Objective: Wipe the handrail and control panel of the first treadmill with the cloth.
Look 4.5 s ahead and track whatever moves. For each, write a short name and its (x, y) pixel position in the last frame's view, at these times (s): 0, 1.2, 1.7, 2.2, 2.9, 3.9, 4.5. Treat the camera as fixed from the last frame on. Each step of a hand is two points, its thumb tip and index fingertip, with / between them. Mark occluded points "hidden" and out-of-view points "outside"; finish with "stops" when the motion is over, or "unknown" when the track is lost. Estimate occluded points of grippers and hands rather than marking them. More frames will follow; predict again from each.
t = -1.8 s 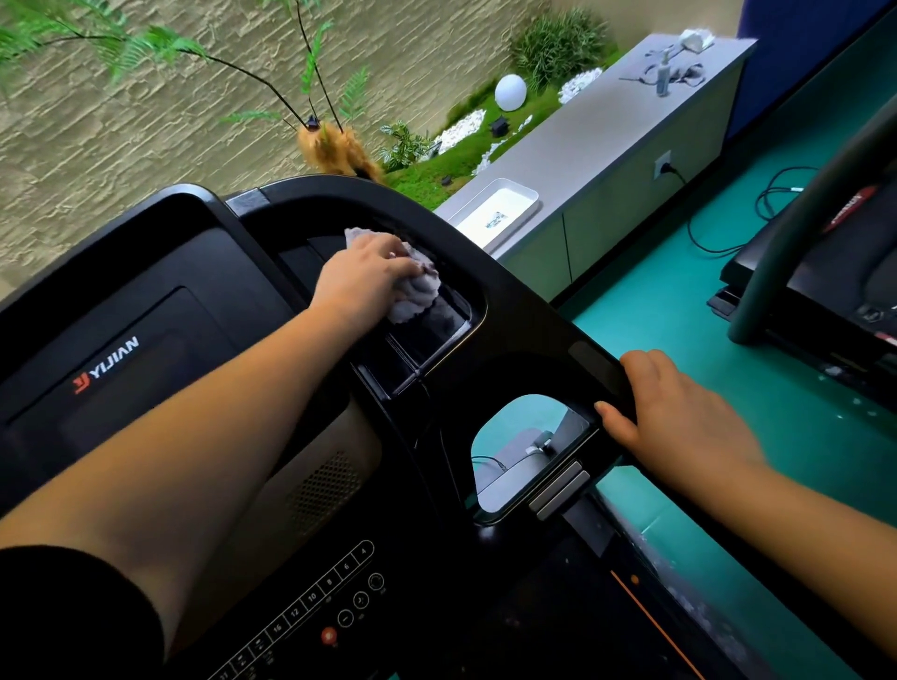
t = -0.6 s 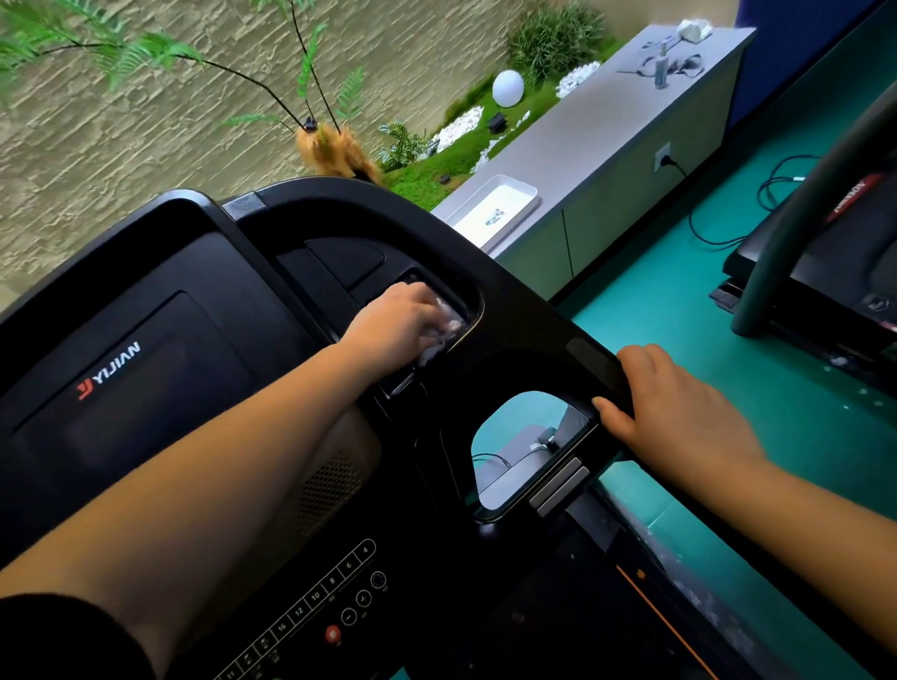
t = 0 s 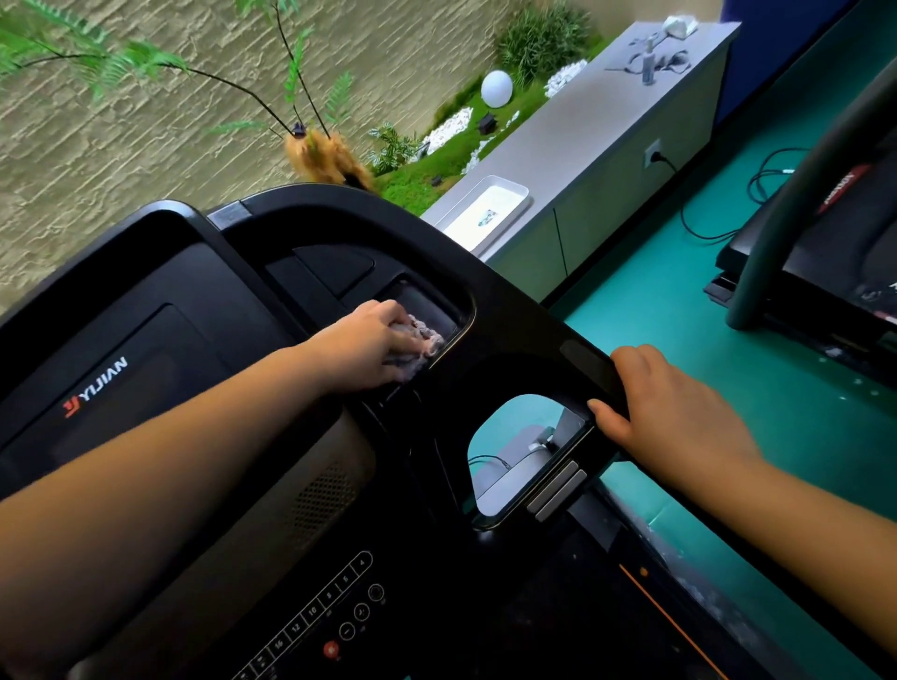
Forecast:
gray cleaning cloth: (419, 345) (397, 381) (399, 372) (394, 377) (404, 278) (441, 305) (419, 285)
left hand: (402, 374)/(421, 349) (387, 380)/(400, 374) (382, 386)/(406, 354) (376, 383)/(391, 379) (388, 288)/(384, 277) (441, 328)/(435, 314) (418, 295)/(407, 286)

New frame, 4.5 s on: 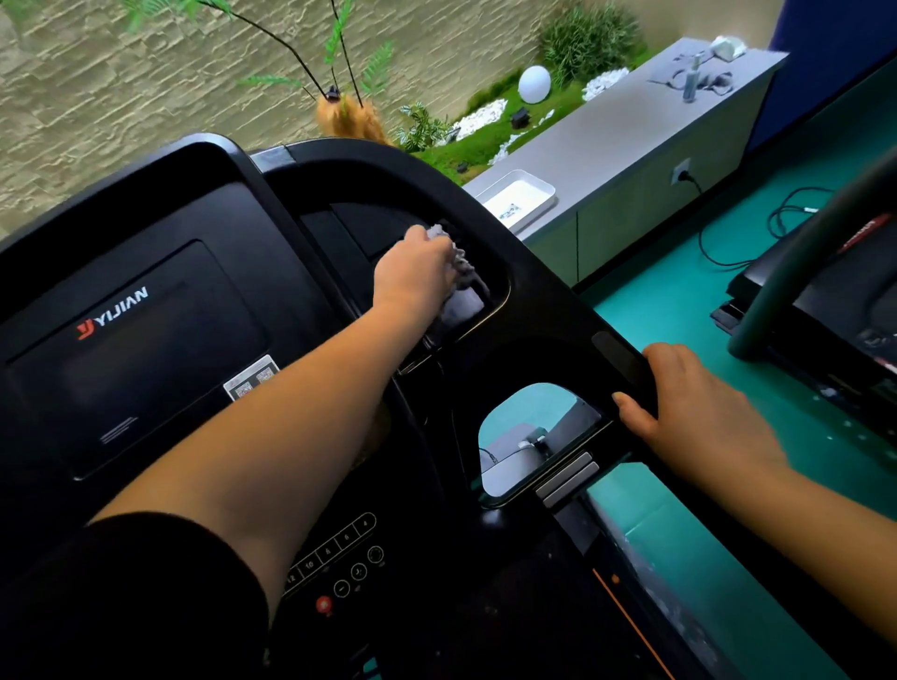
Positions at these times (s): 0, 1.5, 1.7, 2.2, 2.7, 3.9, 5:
gray cleaning cloth: (453, 259) (501, 514) (488, 539) outside outside (45, 674) outside
left hand: (451, 269)/(440, 259) (511, 549)/(501, 539) (488, 575)/(486, 559) outside outside outside outside
right hand: (616, 395)/(649, 375) (569, 497)/(547, 449) (546, 521)/(536, 479) (546, 509)/(538, 475) (443, 601)/(416, 561) (220, 594)/(219, 535) (220, 595)/(225, 534)

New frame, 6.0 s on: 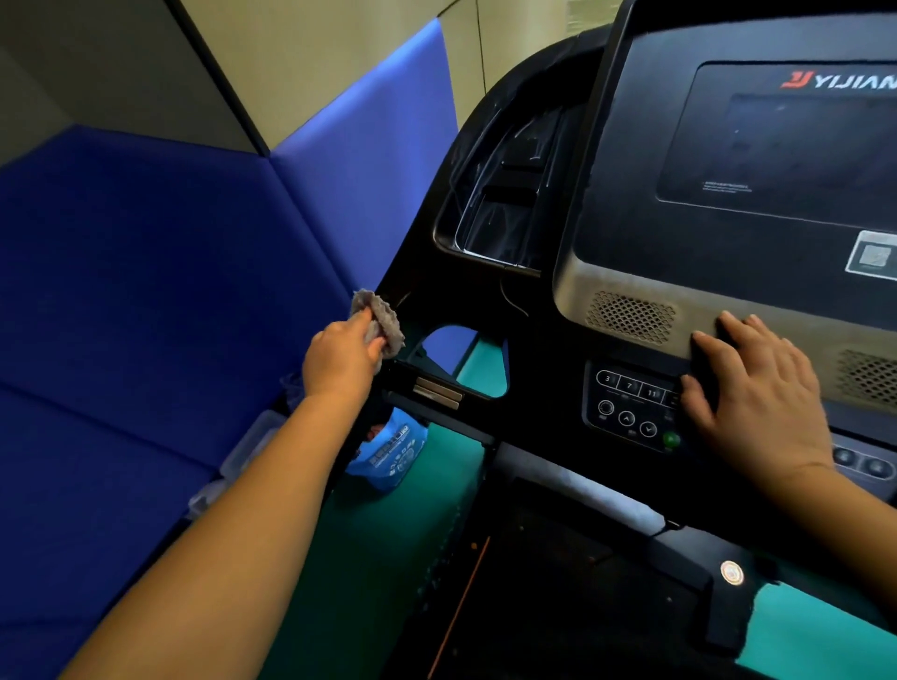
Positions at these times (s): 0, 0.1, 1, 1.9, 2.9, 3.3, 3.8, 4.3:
gray cleaning cloth: (378, 322) (370, 338) (253, 513) (202, 580) (315, 423) (426, 367) (452, 379) (410, 433)
left hand: (379, 338)/(369, 308) (367, 354)/(362, 331) (245, 544)/(231, 510) (197, 614)/(179, 578) (309, 445)/(305, 413) (426, 380)/(420, 353) (452, 367)/(446, 377) (393, 423)/(398, 429)
right hand: (691, 378)/(709, 336) (691, 378)/(708, 336) (692, 379)/(707, 335) (583, 375)/(591, 324) stops

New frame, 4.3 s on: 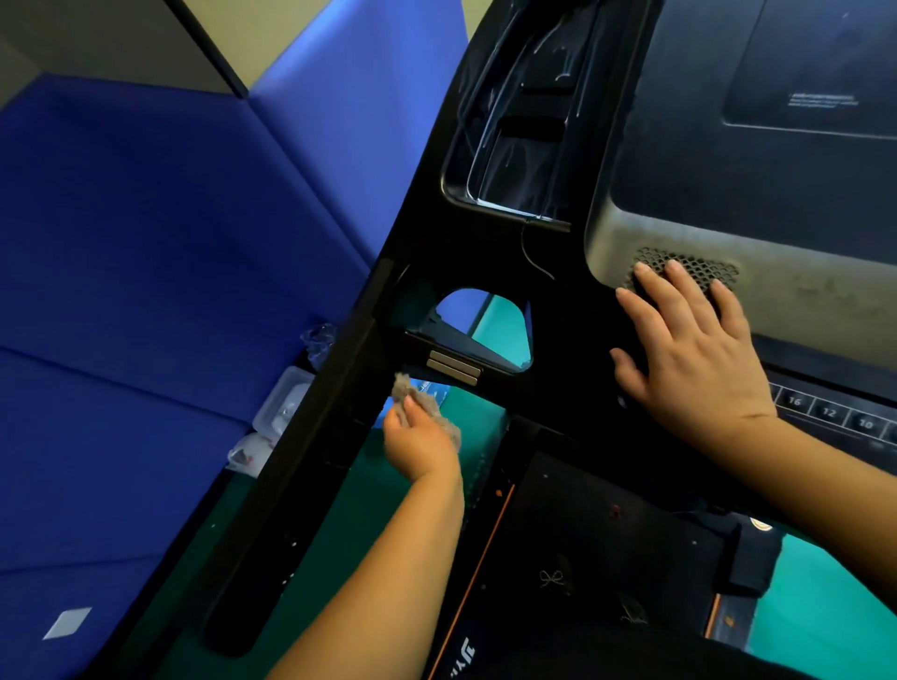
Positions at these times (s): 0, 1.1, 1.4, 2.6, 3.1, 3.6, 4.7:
gray cleaning cloth: (426, 408) (366, 373) (357, 390) (420, 555) (384, 412) (337, 548) (273, 585)
left hand: (407, 399)/(413, 403) (370, 413)/(371, 408) (355, 447)/(359, 447) (214, 600)/(174, 568) (217, 601)/(195, 556) (213, 601)/(199, 554) (196, 592)/(202, 549)
right hand: (620, 349)/(633, 288) (620, 348)/(632, 285) (620, 350)/(630, 286) (414, 534)/(407, 518) (374, 418)/(376, 401) (345, 551)/(332, 537) (280, 628)/(263, 590)

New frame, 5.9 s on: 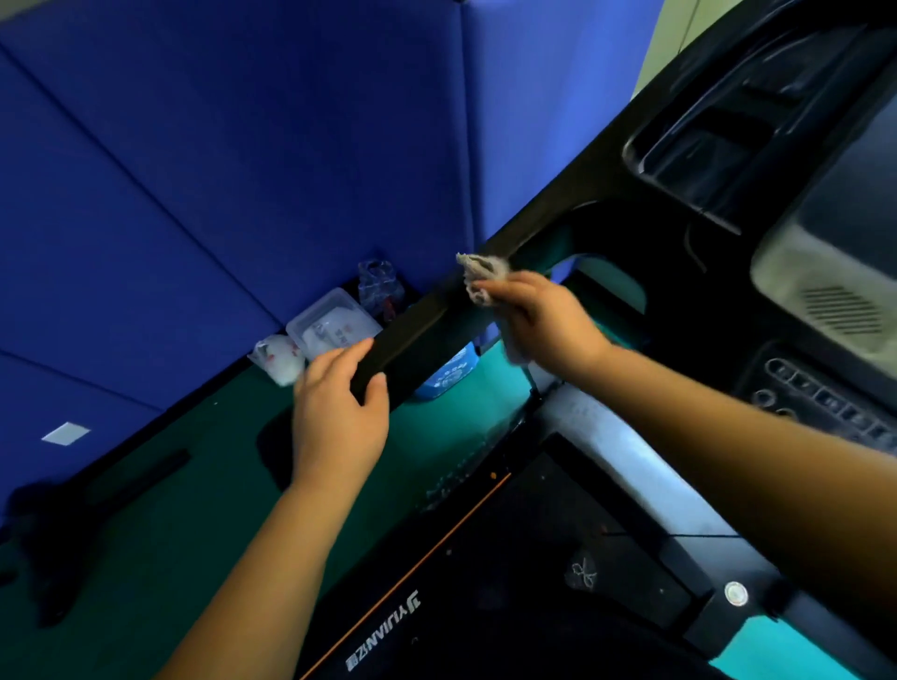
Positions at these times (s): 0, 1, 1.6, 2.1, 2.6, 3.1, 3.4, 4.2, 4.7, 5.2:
gray cleaning cloth: (489, 286) (630, 130) outside (776, 3) (770, 66) (896, 12) (812, 93) (785, 127) (887, 28) (789, 97)
left hand: (380, 371)/(369, 336) (624, 148)/(628, 94) outside (747, 34)/outside (739, 108)/(765, 71) (851, 50)/(882, 18) (773, 126)/(811, 85) (770, 117)/(801, 69) (857, 52)/(882, 31) (755, 107)/(788, 87)
right hand: (494, 303)/(481, 292) (762, 263)/(800, 218) (757, 267)/(796, 225) (761, 266)/(797, 224) (765, 271)/(785, 244) (770, 273)/(784, 247) (769, 274)/(783, 247) (774, 273)/(784, 249) (769, 275)/(784, 246) (774, 270)/(784, 247)

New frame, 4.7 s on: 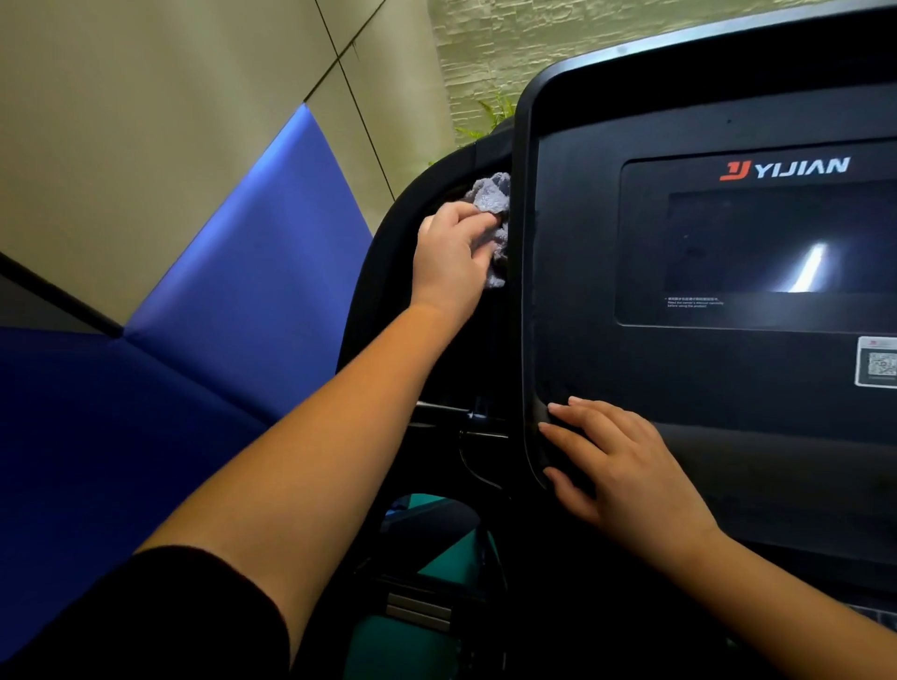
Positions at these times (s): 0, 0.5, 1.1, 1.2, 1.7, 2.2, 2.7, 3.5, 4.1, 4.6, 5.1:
gray cleaning cloth: (491, 219) (458, 308) (418, 374) (419, 354) (428, 371) (431, 368) (430, 375) (432, 374) (471, 386) (410, 345) (436, 389)
left hand: (484, 243)/(489, 220) (439, 327)/(451, 301) (397, 380)/(403, 363) (402, 362)/(407, 343) (418, 375)/(424, 373) (404, 384)/(412, 371) (421, 393)/(426, 377) (426, 391)/(420, 378) (483, 409)/(464, 396) (408, 348)/(406, 331) (433, 392)/(431, 389)

